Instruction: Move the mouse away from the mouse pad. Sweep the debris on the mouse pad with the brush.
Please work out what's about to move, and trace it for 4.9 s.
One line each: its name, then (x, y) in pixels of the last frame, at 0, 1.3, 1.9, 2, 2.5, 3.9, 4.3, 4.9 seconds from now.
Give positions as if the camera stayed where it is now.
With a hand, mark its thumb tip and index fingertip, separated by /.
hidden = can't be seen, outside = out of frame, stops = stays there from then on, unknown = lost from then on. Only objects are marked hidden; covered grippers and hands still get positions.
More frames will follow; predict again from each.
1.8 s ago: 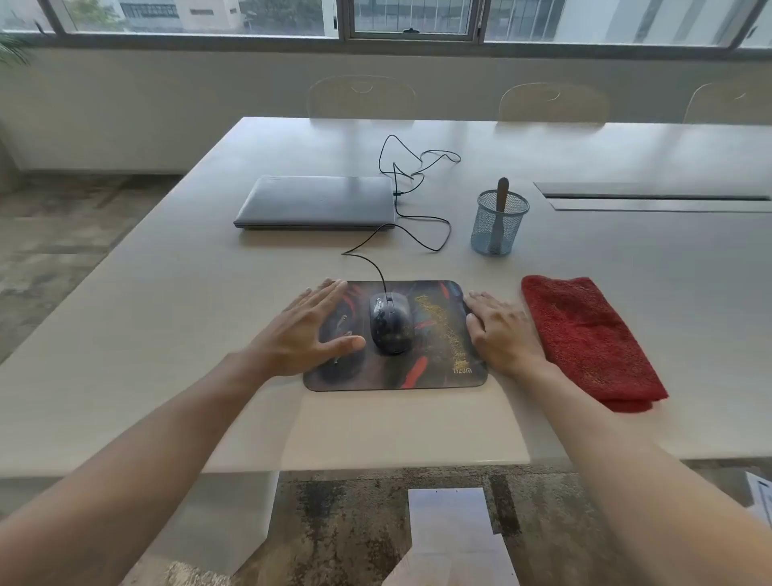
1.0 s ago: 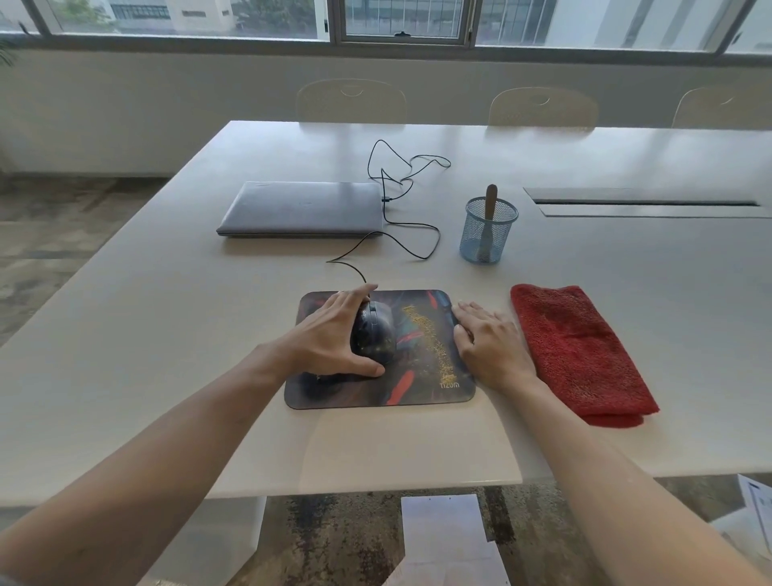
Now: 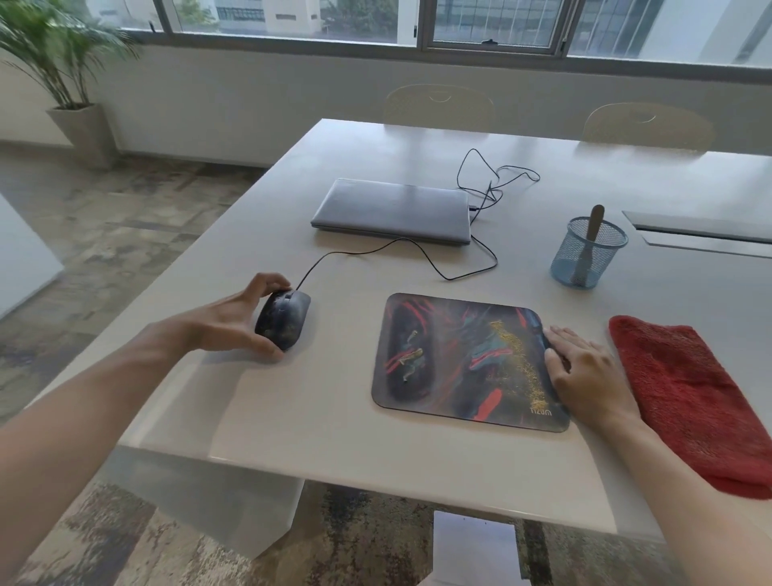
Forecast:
wooden-handled brush: (589, 244) (589, 244) (589, 244) (591, 243) (623, 196) (543, 305) (578, 362) (581, 396)
left hand: (276, 358)/(287, 286) (395, 312)/(397, 293) (391, 314)/(398, 293) (391, 314)/(398, 292) (392, 313)/(398, 292) (384, 311)/(389, 291) stops
right hand: (552, 353)/(547, 328) (616, 270)/(609, 272) (594, 228)/(617, 216) (586, 231)/(611, 216) (631, 184)/(631, 188) (536, 310)/(529, 314) (567, 339)/(567, 352) (574, 373)/(571, 383)

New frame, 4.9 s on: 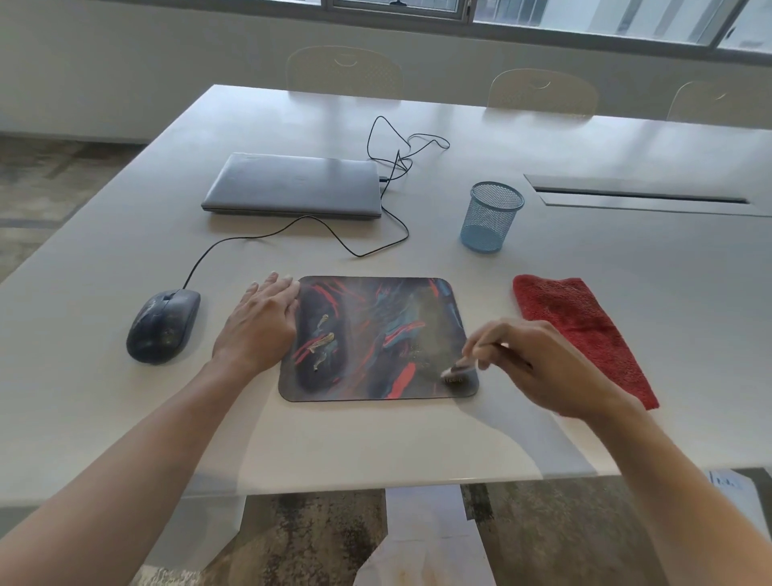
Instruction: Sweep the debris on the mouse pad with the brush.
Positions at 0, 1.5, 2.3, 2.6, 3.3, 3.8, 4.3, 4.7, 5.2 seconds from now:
wooden-handled brush: (482, 359) (482, 328) (476, 361) (509, 391) (506, 365) (502, 371) (449, 275) (453, 272) (462, 261)
right hand: (474, 338)/(473, 348) (479, 327)/(470, 330) (470, 366)/(459, 359) (507, 381)/(491, 381) (505, 371)/(488, 362) (502, 375)/(488, 373) (442, 278)/(443, 284) (448, 271)/(448, 276) (452, 261)/(456, 272)

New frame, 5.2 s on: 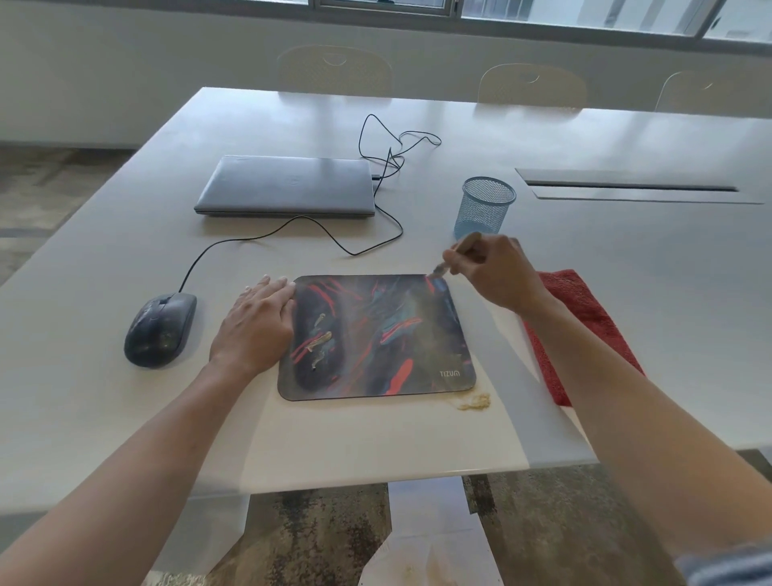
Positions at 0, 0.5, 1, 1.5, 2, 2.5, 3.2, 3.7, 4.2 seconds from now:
wooden-handled brush: (456, 256) (488, 306) (496, 338) (479, 348) (460, 336) (450, 348) (511, 367) (499, 340) (435, 277)
right hand: (446, 256)/(450, 267) (478, 299)/(482, 314) (488, 332)/(491, 347) (470, 350)/(472, 366) (454, 342)/(453, 354) (443, 353)/(441, 364) (502, 357)/(499, 374) (489, 336)/(486, 352) (425, 273)/(426, 288)

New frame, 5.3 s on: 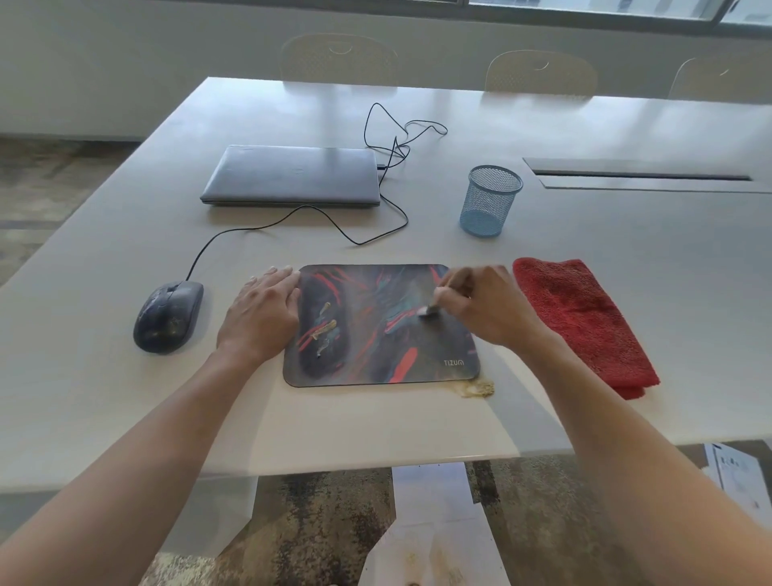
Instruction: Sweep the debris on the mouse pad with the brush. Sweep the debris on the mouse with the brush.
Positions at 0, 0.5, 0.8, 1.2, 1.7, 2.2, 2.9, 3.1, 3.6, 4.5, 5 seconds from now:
wooden-handled brush: (448, 295) (456, 273) (473, 300) (499, 320) (516, 330) (445, 308) (251, 260) (222, 252) (194, 261) (192, 278) (186, 307)
left hand: (292, 290)/(298, 273) (293, 289)/(297, 271) (293, 290)/(296, 271) (293, 288)/(295, 269) (293, 289)/(293, 270) (290, 293)/(299, 294) (152, 321)/(157, 247) (151, 360)/(160, 262) stops
right hand: (438, 294)/(446, 310) (448, 270)/(448, 286) (465, 295)/(466, 313) (489, 317)/(486, 335) (510, 317)/(505, 343) (430, 303)/(424, 318) (230, 255)/(235, 270) (207, 248)/(207, 261) (181, 261)/(182, 269) (183, 283)/(176, 286) (172, 316)/(170, 309)

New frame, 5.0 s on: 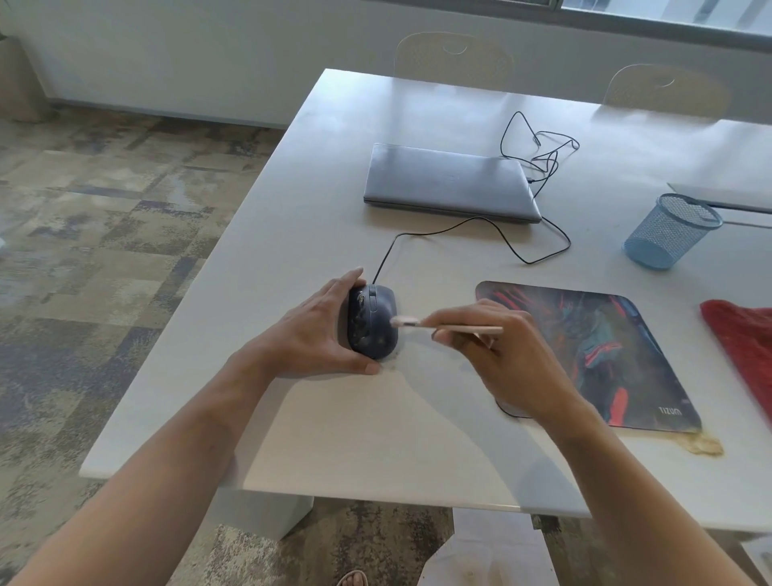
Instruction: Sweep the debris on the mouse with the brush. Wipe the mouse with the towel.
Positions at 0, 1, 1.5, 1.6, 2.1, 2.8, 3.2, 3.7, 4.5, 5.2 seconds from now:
wooden-handled brush: (446, 326) (417, 295) (429, 293) (436, 310) (439, 336) (612, 326) outside outside (685, 220) (685, 220)
red towel: (744, 348) (744, 348) (744, 348) (744, 348) (744, 348) (744, 348) (744, 348) (744, 348) (744, 348) (742, 385)
left hand: (380, 370)/(361, 269) (382, 369)/(363, 269) (382, 370)/(363, 269) (382, 369)/(363, 269) (384, 370)/(364, 270) (435, 322)/(432, 260) (509, 305)/(507, 283) (479, 303)/(481, 289) stops
right hand: (436, 334)/(422, 324) (408, 296)/(406, 307) (423, 298)/(415, 308) (427, 311)/(417, 317) (432, 341)/(417, 336) (608, 324)/(605, 320) outside outside (744, 190)/(747, 189) (760, 367)/outside

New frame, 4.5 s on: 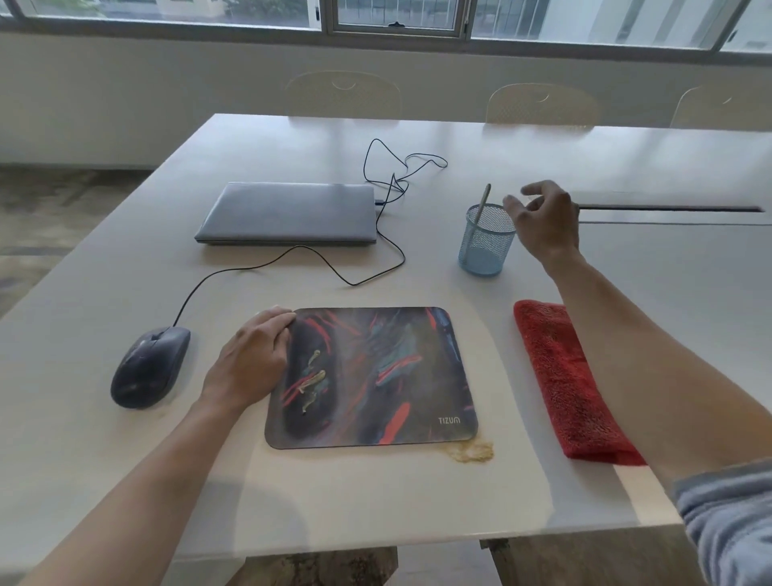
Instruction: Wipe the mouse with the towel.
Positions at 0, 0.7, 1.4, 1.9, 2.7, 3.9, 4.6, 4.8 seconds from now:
red towel: (567, 387) (578, 390) (351, 384) outside (12, 396) outside (12, 394) outside
left hand: (283, 328)/(295, 314) (282, 329)/(294, 315) (293, 332)/(299, 308) (97, 310)/(103, 276) (128, 336)/(156, 317) (109, 366)/(134, 352) (123, 340)/(145, 330) (97, 376)/(123, 373)
right hand: (512, 197)/(523, 195) (548, 362)/(603, 354) (344, 323)/(361, 314) (85, 348)/(94, 333) (107, 402)/(143, 334) (105, 408)/(142, 341) (110, 409)/(149, 339) (110, 412)/(146, 340)

